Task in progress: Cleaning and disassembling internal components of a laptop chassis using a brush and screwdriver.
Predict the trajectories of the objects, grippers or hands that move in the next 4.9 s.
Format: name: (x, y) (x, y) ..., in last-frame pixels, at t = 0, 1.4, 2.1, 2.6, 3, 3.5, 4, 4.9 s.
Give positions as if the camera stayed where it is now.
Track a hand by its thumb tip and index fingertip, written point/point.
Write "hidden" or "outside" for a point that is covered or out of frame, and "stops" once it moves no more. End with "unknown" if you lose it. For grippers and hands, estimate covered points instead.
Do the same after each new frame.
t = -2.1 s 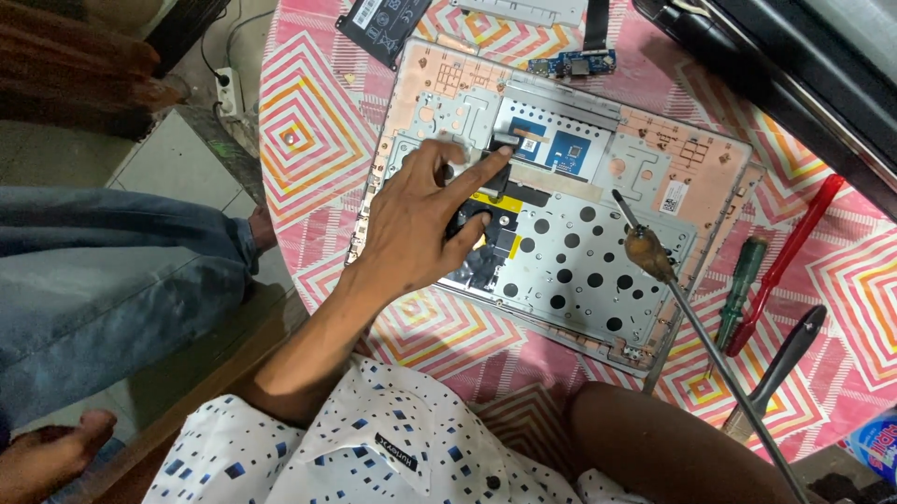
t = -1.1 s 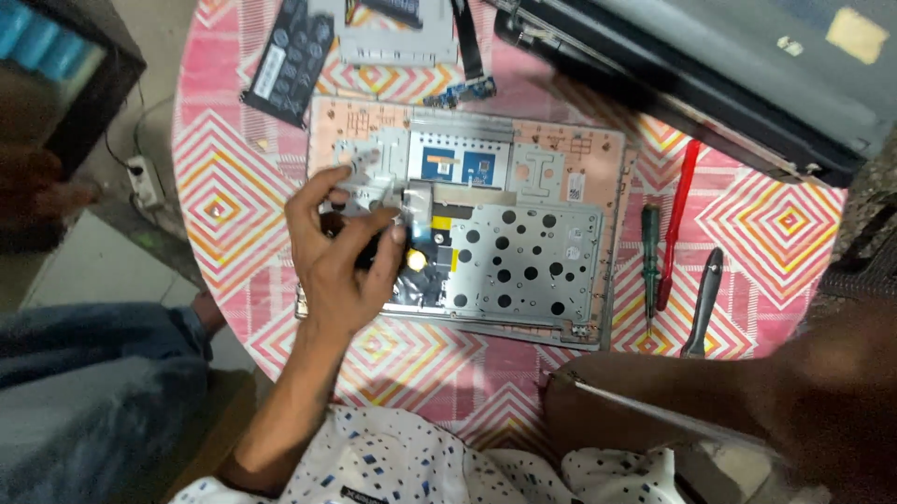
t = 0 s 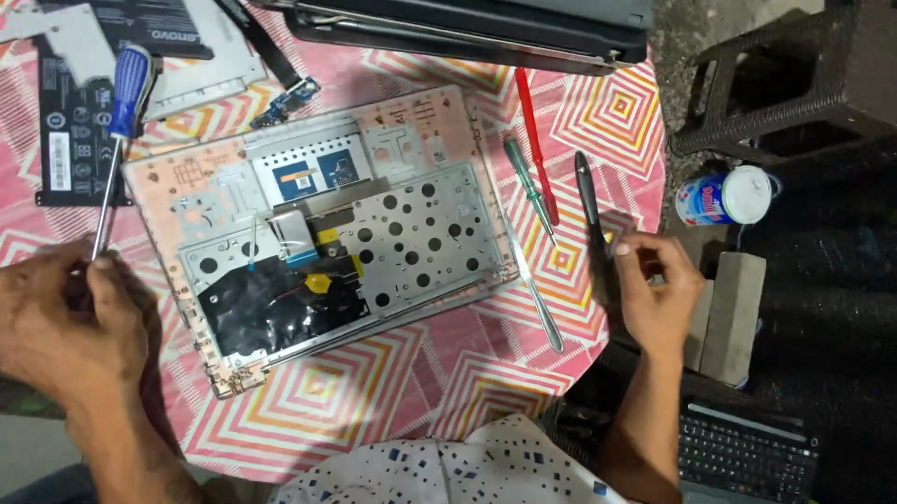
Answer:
long screwdriver with blue handle: (109, 189) (81, 225) stops
red toothbrush: (535, 144) (504, 353) (542, 288) (528, 243) (494, 265) (556, 278) (560, 279) (572, 272)
left hand: (97, 260)/(86, 243) (230, 291)/(197, 264) (298, 312)/(253, 268) (298, 319)/(250, 269) (297, 317)/(255, 271) stops
right hand: (625, 244)/(621, 244) (554, 324)/(538, 321) (510, 300)/(505, 296) (527, 259)/(525, 250) (508, 259)/(508, 258) (573, 260)/(565, 255) (575, 275)/(571, 269) (585, 266)/(576, 255)

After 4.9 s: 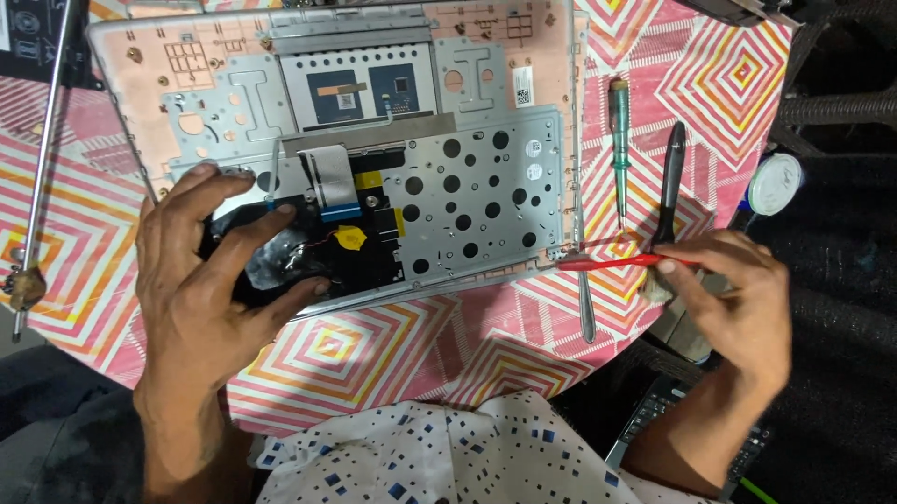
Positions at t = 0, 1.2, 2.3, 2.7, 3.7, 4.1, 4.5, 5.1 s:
red toothbrush: (631, 262) (624, 113) (621, 39) (592, 73) (613, 111) (578, 66) (542, 37) (477, 71)
right hand: (659, 266)/(653, 251) (669, 116)/(665, 108) (655, 77)/(652, 43) (656, 101)/(647, 69) (646, 134)/(639, 112) (610, 92)/(605, 74) (572, 66)/(576, 77) (520, 75)/(528, 74)

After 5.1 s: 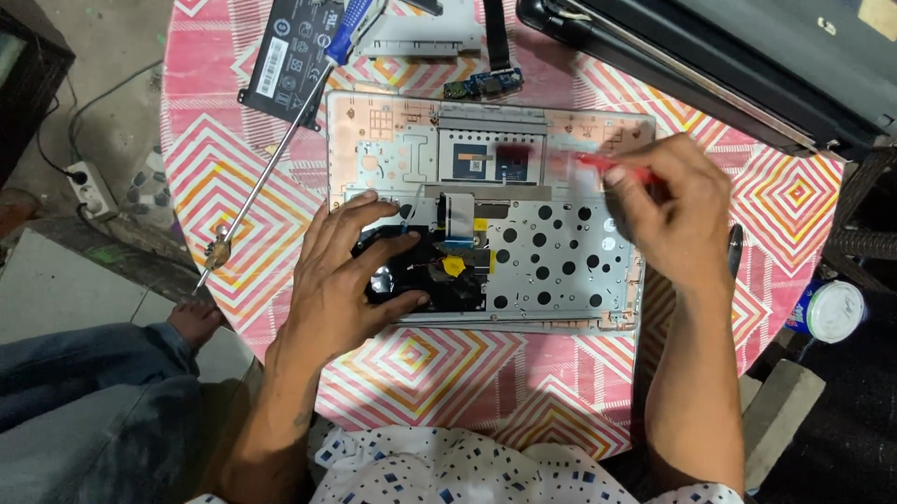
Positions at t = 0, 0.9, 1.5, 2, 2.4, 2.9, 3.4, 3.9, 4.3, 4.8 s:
red toothbrush: (582, 160) (511, 122) (468, 112) (491, 112) (375, 150) (409, 174) (422, 283) (420, 294) (414, 318) (417, 315)
left hand: (427, 296)/(413, 239) (424, 300)/(409, 241) (425, 299)/(410, 241) (424, 304)/(409, 248) (423, 302)/(406, 248) (415, 292)/(374, 237) (282, 236)/(295, 219) (329, 239)/(320, 230) (330, 237)/(325, 229) (333, 236)/(332, 221)
right hand: (616, 167)/(620, 168) (564, 126)/(569, 132) (513, 119)/(522, 121) (536, 114)/(537, 117) (413, 151)/(427, 144) (454, 180)/(468, 179) (471, 297)/(468, 278) (467, 320)/(468, 306) (460, 327)/(458, 311) (473, 315)/(473, 307)

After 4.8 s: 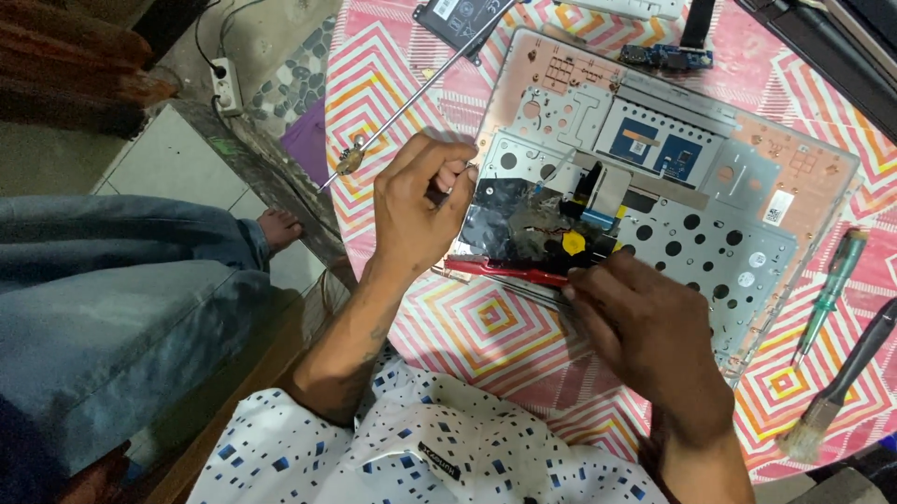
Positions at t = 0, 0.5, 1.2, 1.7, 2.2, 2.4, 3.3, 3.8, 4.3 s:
red toothbrush: (521, 273) (592, 291) (615, 313) (623, 317) (774, 397) (688, 353) (583, 370) (575, 387) (572, 390)
left hand: (470, 167)/(474, 153) (474, 166)/(491, 159) (477, 164)/(490, 158) (475, 164)/(488, 159) (475, 164)/(488, 159) (475, 161)/(492, 157) (502, 174)/(487, 167) (505, 176)/(502, 175) (505, 182)/(504, 187)
right hand: (581, 292)/(582, 284) (648, 308)/(643, 303) (661, 337)/(662, 332) (671, 338)/(667, 341) (813, 424)/(815, 417) (739, 384)/(741, 385) (615, 394)/(620, 386) (629, 392)/(629, 391) (625, 393)/(628, 391)

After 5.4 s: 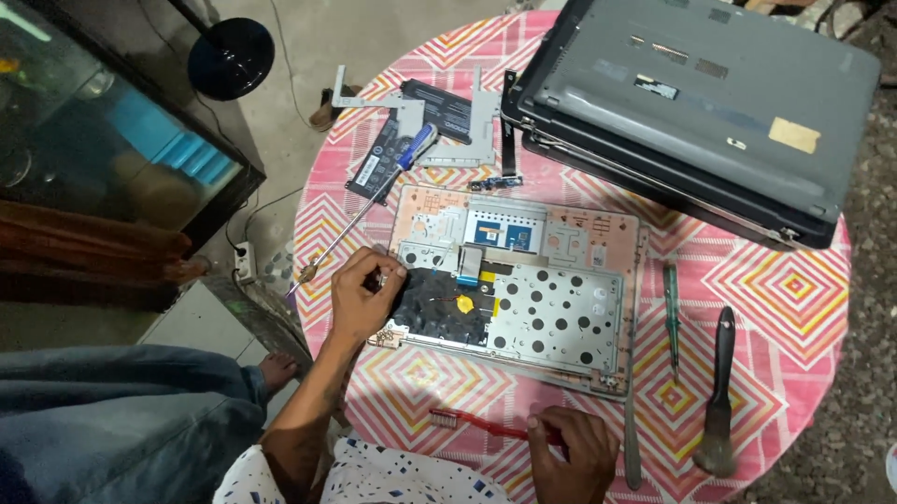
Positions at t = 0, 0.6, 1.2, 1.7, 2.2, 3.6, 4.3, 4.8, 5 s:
red toothbrush: (493, 427) (490, 430) (494, 425) (493, 423) (493, 423) (506, 417) (519, 417) (517, 415) (512, 414)
small blue circuit board with black ribbon cable: (496, 182) (499, 184) (502, 185) (502, 189) (506, 189) (575, 306) (614, 324) (633, 333) (626, 330)
left hand: (399, 266)/(400, 269) (491, 193)/(489, 175) (489, 187)/(482, 176) (492, 193)/(486, 184) (502, 180)/(511, 169) (567, 277)/(560, 275) (603, 306)/(594, 310) (609, 342)/(620, 338) (611, 339)/(627, 332)
right hand: (532, 417)/(534, 415) (534, 419)/(534, 422) (534, 417)/(536, 418) (534, 419)/(537, 417) (534, 416)/(535, 417) (542, 407)/(545, 412) (556, 412)/(555, 413) (553, 411)/(551, 410) (550, 410)/(550, 407)

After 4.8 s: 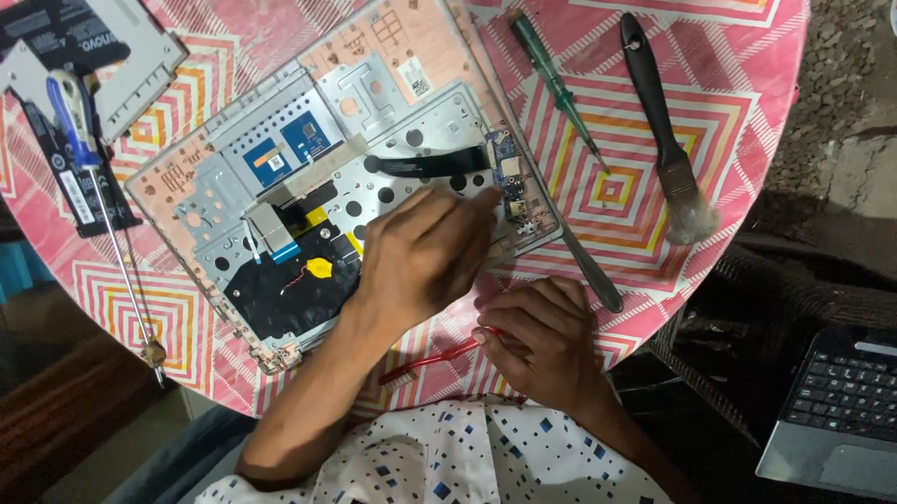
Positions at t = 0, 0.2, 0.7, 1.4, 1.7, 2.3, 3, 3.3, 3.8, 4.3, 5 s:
small blue circuit board with black ribbon cable: (510, 175) (502, 172) (489, 169) (493, 175) (477, 177) (476, 186) (480, 181) stops
left hand: (484, 215)/(493, 200) (488, 203)/(501, 180) (478, 183)/(487, 178) (464, 184)/(484, 178) (453, 190)/(464, 183) (441, 183)/(448, 167) (446, 186)/(450, 183) (446, 185)/(457, 182) (449, 196)/(454, 189) (452, 199)/(459, 185) (465, 199)/(464, 182)
right hand: (478, 329)/(479, 324) (474, 329)/(476, 320) (470, 326)/(475, 330) (476, 326)/(475, 325) (535, 229)/(549, 222) (494, 225)/(516, 210) (502, 217)/(514, 199) (503, 215)/(515, 198) (506, 211)/(513, 198) (509, 209)/(512, 190) (507, 208)/(504, 183)

